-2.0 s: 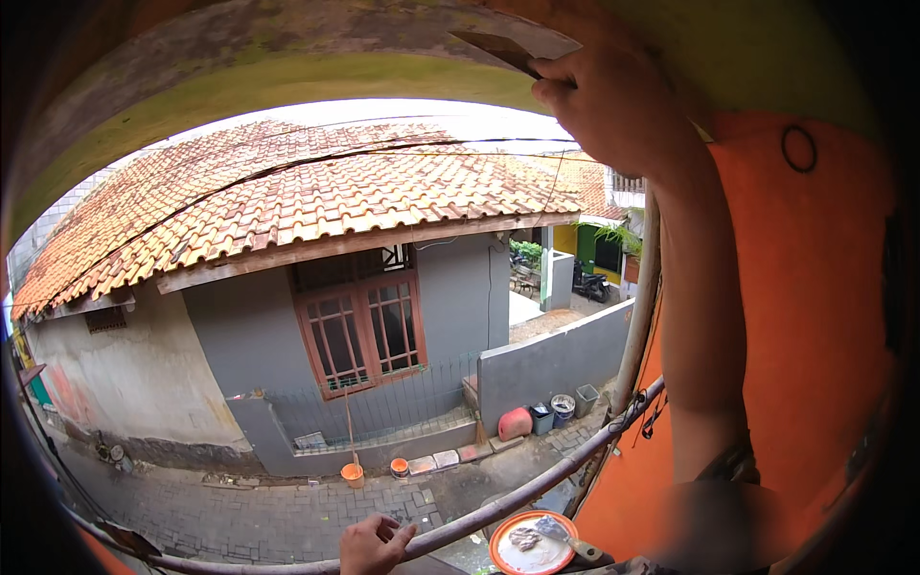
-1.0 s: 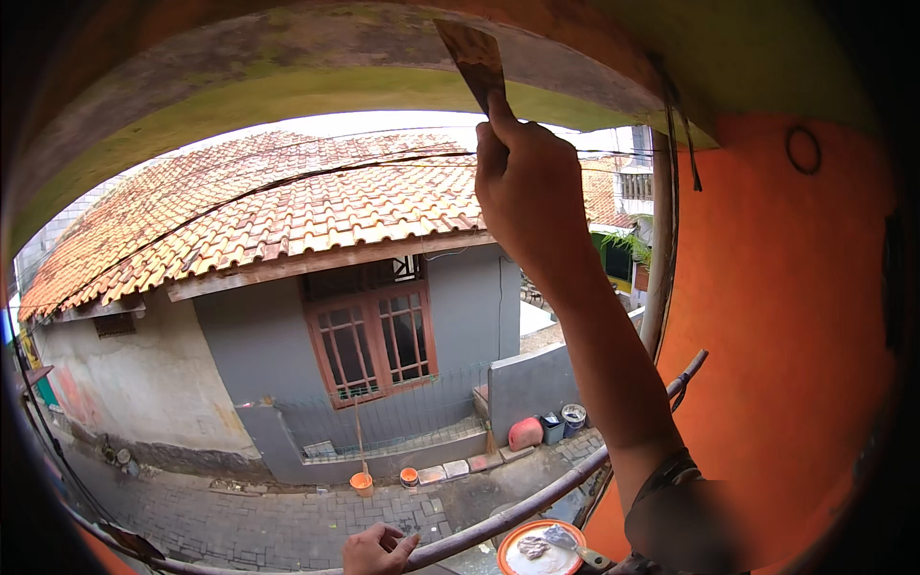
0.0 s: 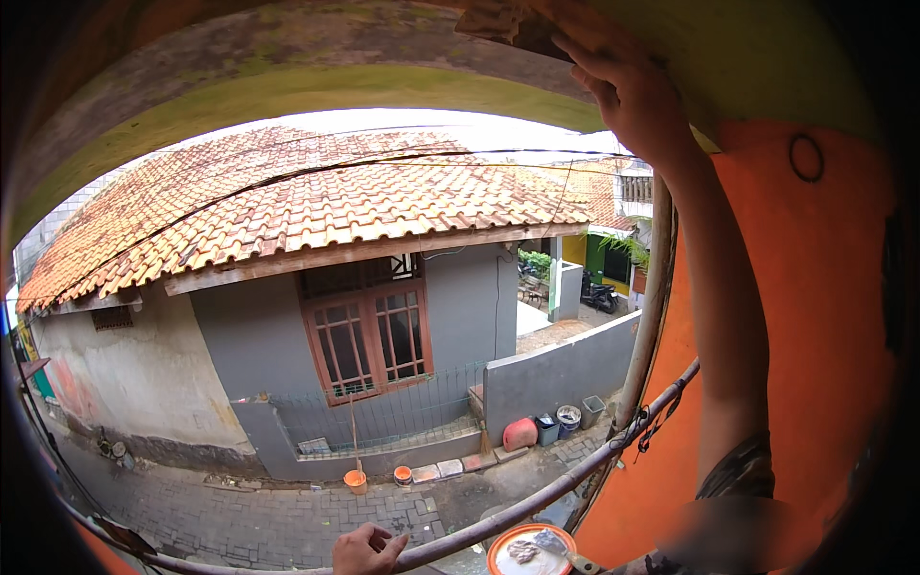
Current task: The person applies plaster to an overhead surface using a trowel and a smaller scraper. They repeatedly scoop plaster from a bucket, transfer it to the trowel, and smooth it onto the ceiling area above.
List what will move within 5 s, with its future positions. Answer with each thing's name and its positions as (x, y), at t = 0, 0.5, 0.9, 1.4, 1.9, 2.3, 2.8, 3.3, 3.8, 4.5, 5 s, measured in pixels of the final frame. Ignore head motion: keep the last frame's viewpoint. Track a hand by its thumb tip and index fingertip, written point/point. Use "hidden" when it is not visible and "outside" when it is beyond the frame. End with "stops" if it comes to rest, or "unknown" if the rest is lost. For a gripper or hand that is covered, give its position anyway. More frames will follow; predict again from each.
wide putty knife: (535, 36) (551, 34) (508, 50) (517, 45) (489, 88) (487, 60) (440, 92) (522, 40) (519, 48) (452, 58) (492, 104)
right hand: (578, 70)/(554, 36) (596, 78)/(577, 40) (509, 98)/(517, 67) (515, 80)/(527, 59) (503, 128)/(509, 103) (463, 113)/(490, 73) (415, 150)/(446, 103) (539, 72)/(536, 51) (518, 89)/(529, 58) (405, 98)/(445, 69) (466, 160)/(491, 119)

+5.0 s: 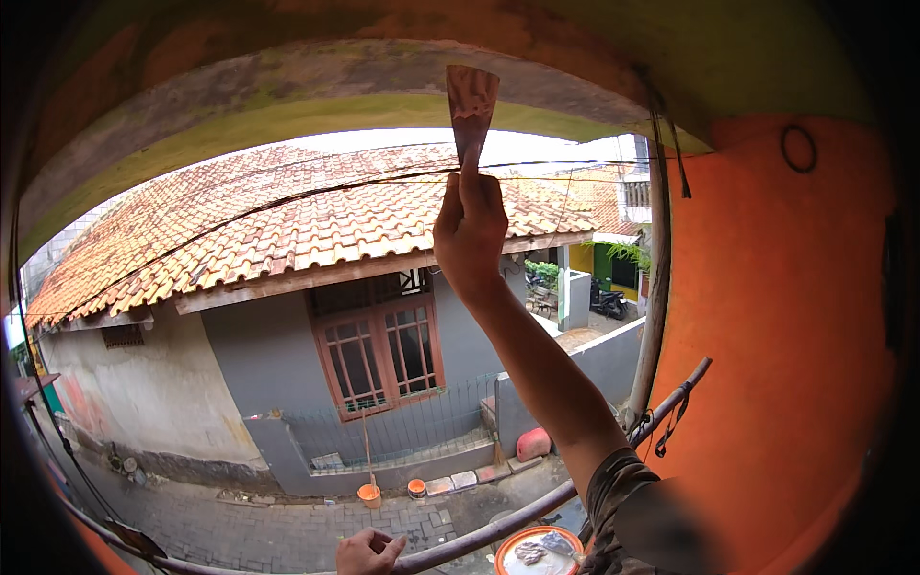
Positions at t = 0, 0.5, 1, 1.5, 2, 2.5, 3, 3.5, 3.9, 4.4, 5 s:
wide putty knife: (470, 126) (477, 72) (480, 83) (432, 90) (414, 79) (387, 138) (486, 48) (498, 51) (533, 55) (498, 48) (503, 67)
right hand: (450, 181)/(469, 141) (498, 112)/(498, 91) (477, 140)/(485, 100) (398, 141)/(432, 101) (374, 117)/(408, 88) (387, 189)/(397, 154) (544, 63)/(508, 30) (583, 60)/(530, 38) (612, 95)/(575, 68) (564, 77)/(537, 60) (563, 104)/(523, 65)

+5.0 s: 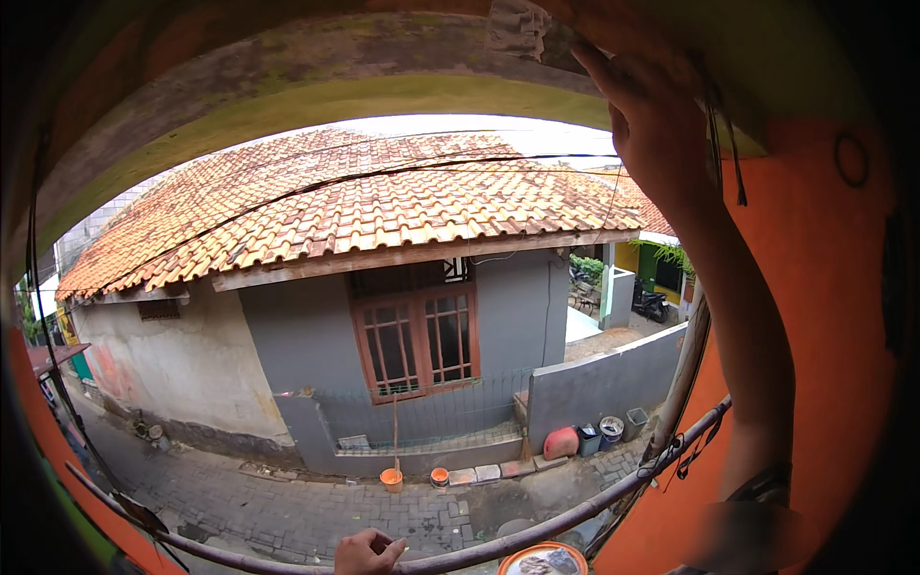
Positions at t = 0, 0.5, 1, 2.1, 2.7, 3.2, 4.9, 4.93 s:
wide putty knife: (549, 45) (569, 45) (530, 43) (491, 39) (542, 25) (545, 13) (647, 86) (640, 85)
right hand: (621, 91)/(573, 42) (635, 100)/(595, 51) (601, 99)/(560, 49) (551, 100)/(521, 55) (602, 52)/(556, 9) (638, 25)/(587, 7) (676, 142)/(660, 115) (665, 145)/(649, 123)

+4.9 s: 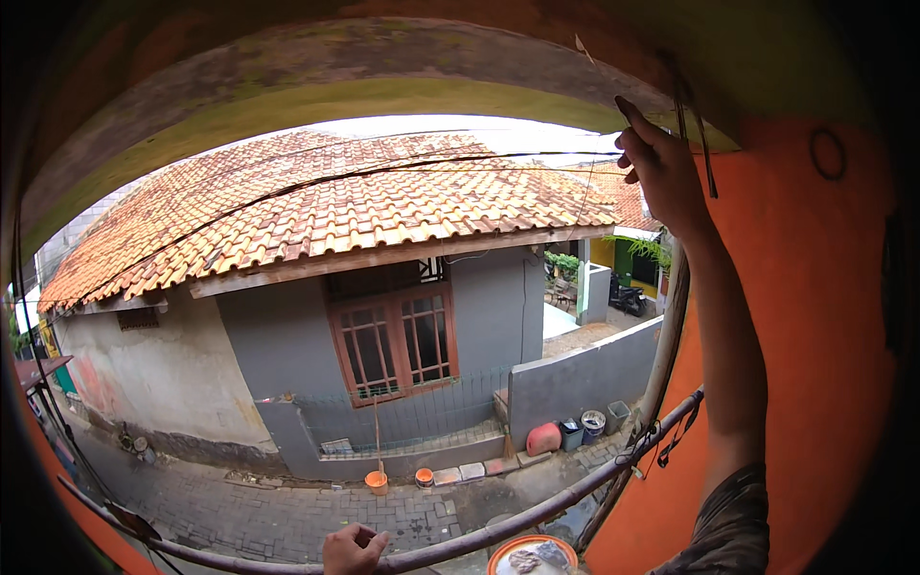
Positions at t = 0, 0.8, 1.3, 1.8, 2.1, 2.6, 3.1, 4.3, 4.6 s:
wide putty knife: (607, 81) (564, 240) (608, 24) (611, 28) (612, 31) (614, 34) (536, 16) (532, 13) (573, 23)
right hand: (631, 137)/(615, 117) (591, 270)/(558, 266) (620, 60)/(617, 59) outside outside outside (555, 21)/(560, 26) (537, 45)/(549, 50) (587, 34)/(594, 51)

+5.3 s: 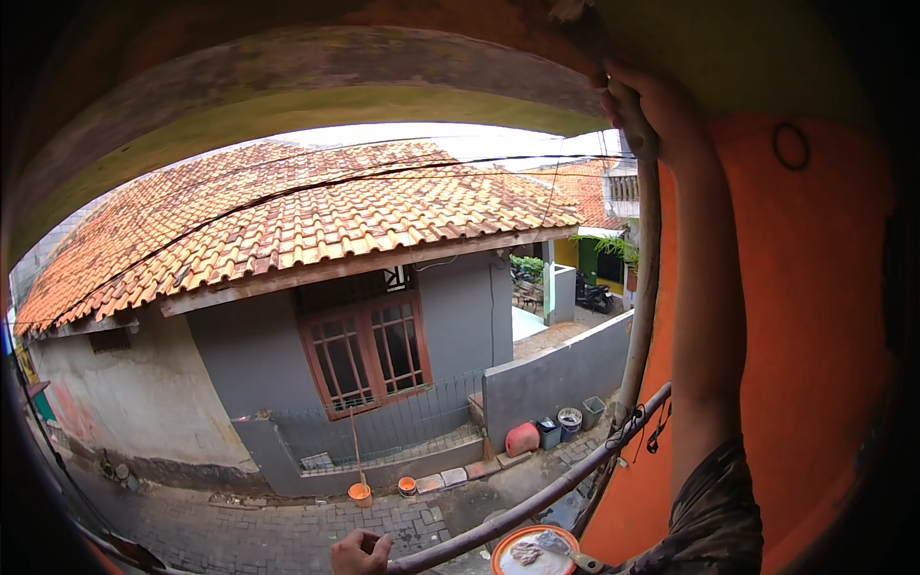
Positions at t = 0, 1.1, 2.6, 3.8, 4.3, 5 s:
wide putty knife: (597, 46) (461, 538) (468, 555) stops
narrow putty knife: (566, 552) hidden (536, 547) (558, 529) (566, 541) (557, 544)
left hand: (384, 533)/(377, 535) outside/(487, 555) (509, 573)/(491, 572) stops
right hand: (605, 59)/(597, 73) (492, 565)/(473, 553) (569, 553)/(564, 546) (592, 535)/(581, 528) (600, 549)/(587, 544) (584, 540)/(578, 537)

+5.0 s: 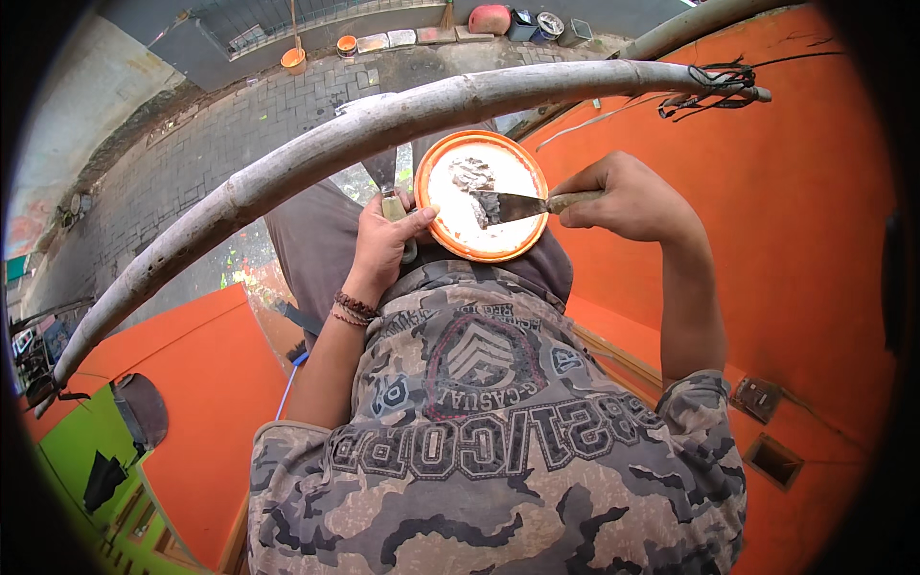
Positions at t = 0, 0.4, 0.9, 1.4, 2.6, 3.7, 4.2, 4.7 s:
wide putty knife: (381, 165) (370, 180) (430, 233) (478, 277) (471, 301) (473, 270) (477, 217) (462, 180)
narrow putty knife: (535, 206) (569, 208) (562, 204) (561, 239) (585, 253) (558, 263) (589, 235) (566, 227)
left hand: (434, 210)/(412, 199) (408, 218)/(394, 216) (415, 304)/(413, 298) (447, 354)/(451, 328) (439, 377)/(447, 345) (451, 350)/(447, 336) (462, 299)/(448, 286) (461, 254)/(445, 251)
right hand: (571, 216)/(560, 198) (606, 221)/(578, 217) (597, 227)/(561, 212) (575, 278)/(575, 227) (615, 278)/(611, 244) (567, 287)/(552, 250) (592, 282)/(596, 246) (571, 277)/(587, 243)

